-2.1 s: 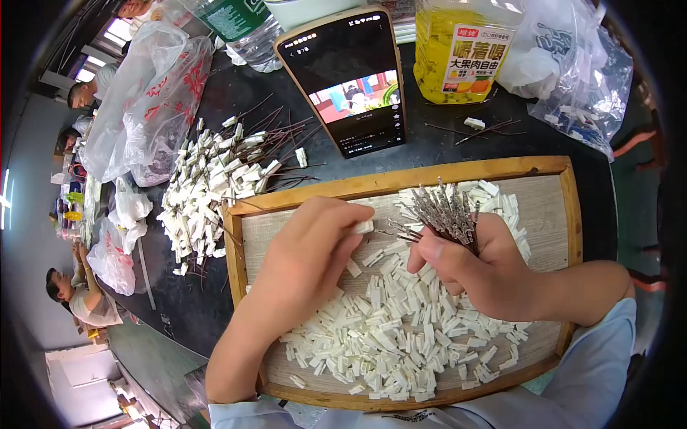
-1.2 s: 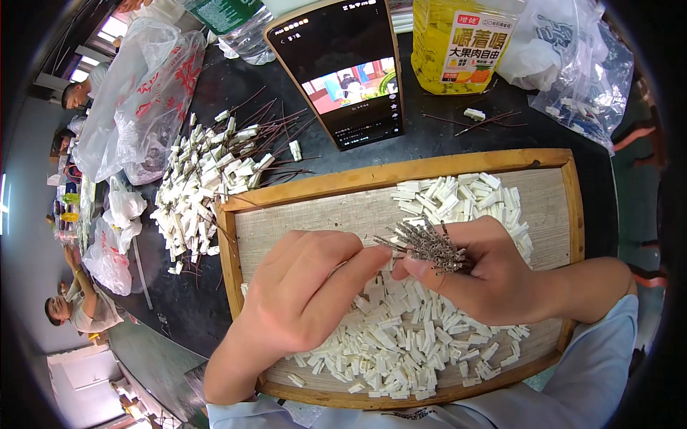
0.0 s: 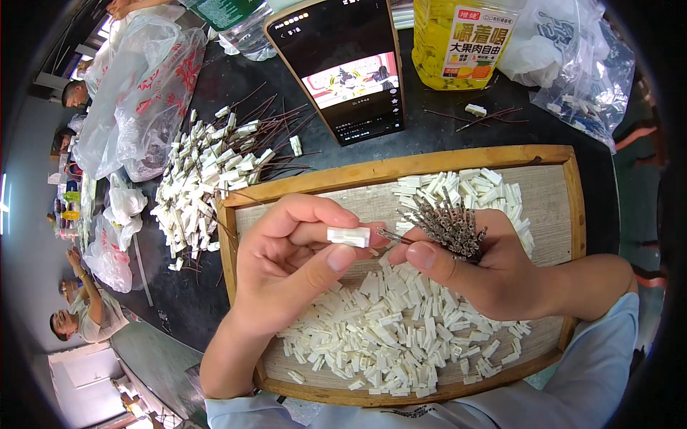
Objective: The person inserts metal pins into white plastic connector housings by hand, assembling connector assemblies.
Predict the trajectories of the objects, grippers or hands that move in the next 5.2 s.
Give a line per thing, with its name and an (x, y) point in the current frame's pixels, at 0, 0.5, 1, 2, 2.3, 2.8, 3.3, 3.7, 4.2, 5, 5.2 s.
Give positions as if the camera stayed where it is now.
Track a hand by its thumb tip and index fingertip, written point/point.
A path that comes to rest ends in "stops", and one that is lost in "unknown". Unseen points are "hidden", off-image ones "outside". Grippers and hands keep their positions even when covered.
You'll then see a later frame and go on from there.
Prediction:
bundle of brown wires with metal pins: (449, 230) (448, 238) (431, 256) (437, 254) (436, 256) (428, 261) (456, 223) (446, 217) (470, 173) (465, 171) (465, 177)
white plastic connector housing: (348, 236) (372, 255) (376, 271) (362, 276) (363, 275) hidden hidden hidden hidden hidden hidden
left hand: (348, 253)/(346, 216) (369, 271)/(365, 241) (359, 280)/(363, 255) (355, 285)/(361, 262) (362, 284)/(363, 264) (349, 282)/(356, 260) (226, 216)/(202, 162) (243, 171)/(225, 143) (134, 199)/(115, 171) unknown
right hand: (415, 270)/(395, 254) (417, 278)/(398, 256) (408, 279)/(401, 280) (417, 296)/(397, 283) (417, 298)/(399, 283) (413, 291)/(397, 284) (427, 249)/(421, 273) (427, 250)/(427, 268) (445, 197)/(452, 241) (447, 185)/(439, 217) (436, 199)/(414, 194)

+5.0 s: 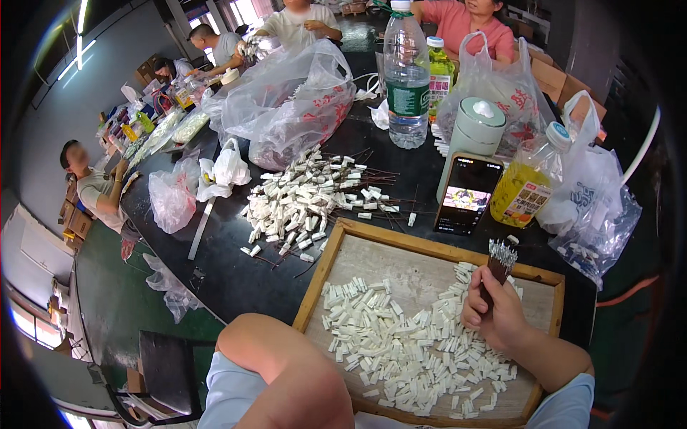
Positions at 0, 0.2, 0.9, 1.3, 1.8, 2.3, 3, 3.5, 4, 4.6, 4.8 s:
bundle of brown wires with metal pins: (499, 264) (498, 267) (513, 259) (518, 261) (517, 271) (522, 271) (523, 273) (522, 266) (523, 275) hidden hidden
right hand: (488, 268)/(478, 285) (481, 274)/(470, 269) (496, 265)/(503, 295) (502, 267)/(507, 298) (508, 267)/(504, 304) (522, 264)/(514, 304) (521, 263)/(513, 305) (523, 257)/(513, 301) (521, 268)/(513, 308) (458, 393)/(466, 385) (464, 397)/(462, 388)

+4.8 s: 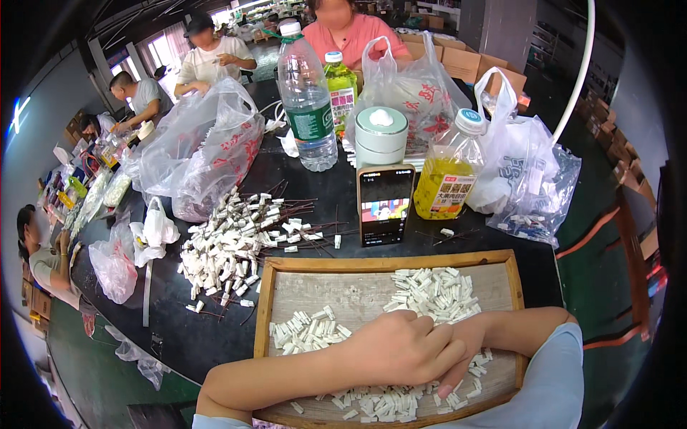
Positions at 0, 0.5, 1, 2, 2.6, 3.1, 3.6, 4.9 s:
bundle of brown wires with metal pins: hidden hidden hidden (447, 283) (435, 292) (442, 293) (429, 322) (442, 292)
white plastic connector housing: hidden hidden hidden hidden hidden (386, 308) (399, 323) (388, 321)
left hand: (431, 357)/(436, 348) (427, 331)/(435, 321) (441, 323)/(421, 323) (388, 350)/(392, 318) (385, 333)/(390, 322) (377, 320)/(374, 285) (385, 333)/(389, 316) (389, 332)/(393, 313)
right hand: (441, 394)/(437, 386) (412, 353)/(409, 343) (414, 291)/(412, 321) (432, 295)/(411, 313) (417, 312)/(412, 316) (423, 313)/(419, 320) (416, 335)/(411, 334) (418, 320)/(416, 327)

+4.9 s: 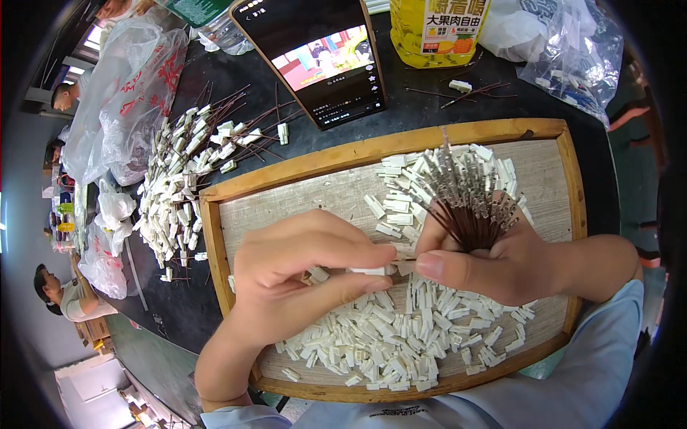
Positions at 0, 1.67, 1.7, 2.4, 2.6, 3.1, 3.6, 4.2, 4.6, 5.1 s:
bundle of brown wires with metal pins: (469, 204) (501, 199) (501, 198) (459, 188) (468, 188) (477, 204) (469, 226) (456, 249) (439, 204) (465, 201)
white plastic connector housing: hidden hidden hidden (339, 232) (343, 230) (353, 264) hidden hidden hidden (207, 69)
left hand: (378, 287)/(377, 256) (372, 282)/(373, 249) (375, 280)/(378, 249) (248, 197)/(231, 170) (346, 251)/(341, 226) (363, 287)/(354, 242) (382, 298)/(377, 270) (380, 292)/(382, 271) (247, 220)/(242, 195) (323, 245)/(322, 229)
right hand: (427, 269)/(427, 272) (427, 255)/(430, 259) (427, 255)/(430, 259) (427, 221)/(414, 233) (432, 230)/(420, 238) (425, 257)/(425, 259) (421, 277)/(421, 277) (418, 286)/(420, 272) (422, 239)/(401, 225) (420, 258)/(424, 258)

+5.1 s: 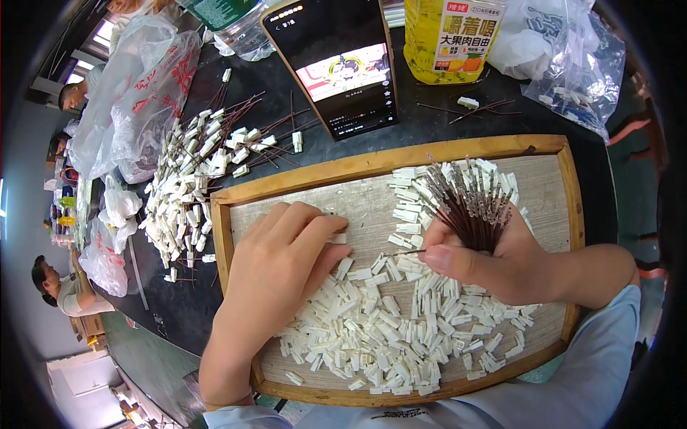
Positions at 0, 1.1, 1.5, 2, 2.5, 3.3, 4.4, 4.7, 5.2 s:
bundle of brown wires with metal pins: (472, 209) (475, 225) (457, 235) (466, 202) (476, 205) (484, 226) (474, 201) (487, 212) (489, 227)
white plastic connector housing: (337, 238) (381, 276) hidden hidden hidden hidden hidden hidden hidden
white plastic connector housing: hidden hidden hidden hidden hidden hidden hidden (343, 261) (372, 272)
left hand: (335, 249)/(335, 233) (375, 285)/(391, 252) (361, 268)/(377, 244) (345, 277)/(348, 256) (321, 246)/(317, 227) (373, 295)/(375, 258) (355, 285)/(371, 261) (352, 273)/(349, 232) (362, 290)/(351, 240)
right hand: (430, 261)/(433, 262) (433, 268)/(428, 260) (425, 274)/(421, 269) (440, 238)/(436, 238) (440, 245)/(438, 242) (434, 270)/(434, 262) (438, 242)/(435, 242) (431, 262)/(434, 259) (433, 269)/(429, 262)

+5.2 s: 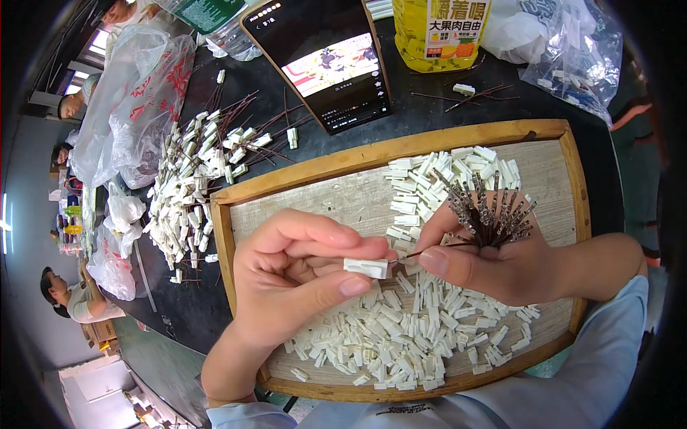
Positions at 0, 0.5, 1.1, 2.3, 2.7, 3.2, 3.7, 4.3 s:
bundle of brown wires with metal pins: (488, 218) (481, 240) (464, 203) (481, 222) (479, 225) (476, 228) (469, 235) (468, 251)
white plastic connector housing: (366, 268) (387, 288) hidden hidden hidden hidden hidden hidden
white plastic connector housing: hidden hidden hidden (366, 273) (379, 284) (389, 285) (386, 280) (390, 289)
left hand: (356, 287)/(343, 237) (381, 306)/(387, 278) (253, 239)/(249, 213) (369, 293)/(358, 269) (379, 302)/(375, 275) (386, 303)/(385, 275) (389, 295)/(387, 263) (395, 301)/(383, 269)
right hand: (430, 263)/(427, 256) (426, 281)/(428, 268) (440, 234)/(439, 227) (426, 279)/(416, 270) unknown

